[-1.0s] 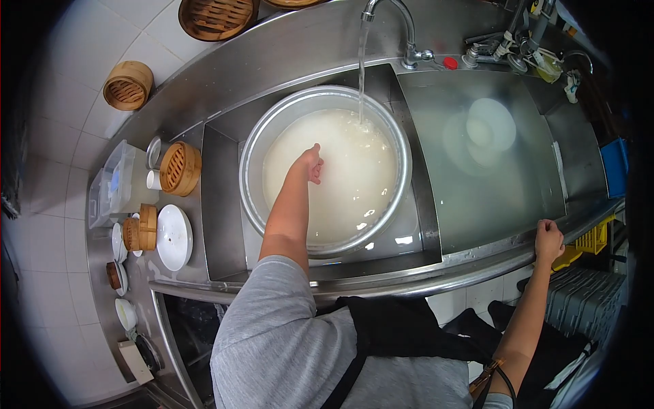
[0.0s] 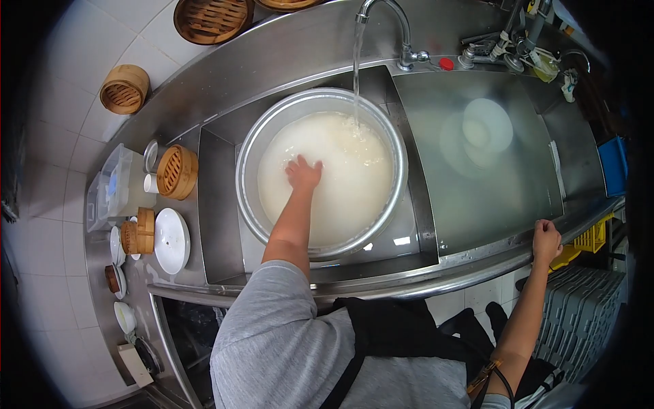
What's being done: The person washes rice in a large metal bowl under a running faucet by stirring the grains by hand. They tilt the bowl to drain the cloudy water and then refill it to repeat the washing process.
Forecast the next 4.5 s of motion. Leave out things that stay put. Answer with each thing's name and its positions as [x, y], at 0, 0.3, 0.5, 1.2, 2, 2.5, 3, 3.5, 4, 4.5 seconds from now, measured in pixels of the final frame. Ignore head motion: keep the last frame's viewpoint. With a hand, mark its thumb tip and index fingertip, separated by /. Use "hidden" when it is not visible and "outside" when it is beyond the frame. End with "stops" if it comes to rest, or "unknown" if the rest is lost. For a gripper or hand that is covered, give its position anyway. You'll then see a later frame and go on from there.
left hand: [318, 163]/[299, 159] [340, 171]/[318, 163] [359, 176]/[342, 159] [315, 179]/[303, 170] [358, 194]/[351, 170] [366, 192]/[355, 168] stops
right hand: [540, 223]/[542, 224] [539, 223]/[541, 224] [539, 223]/[542, 224] [539, 223]/[542, 224] [539, 223]/[542, 225] [539, 224]/[541, 225] [539, 223]/[542, 224] [539, 224]/[542, 224] [462, 122]/[464, 112] [430, 77]/[438, 66]

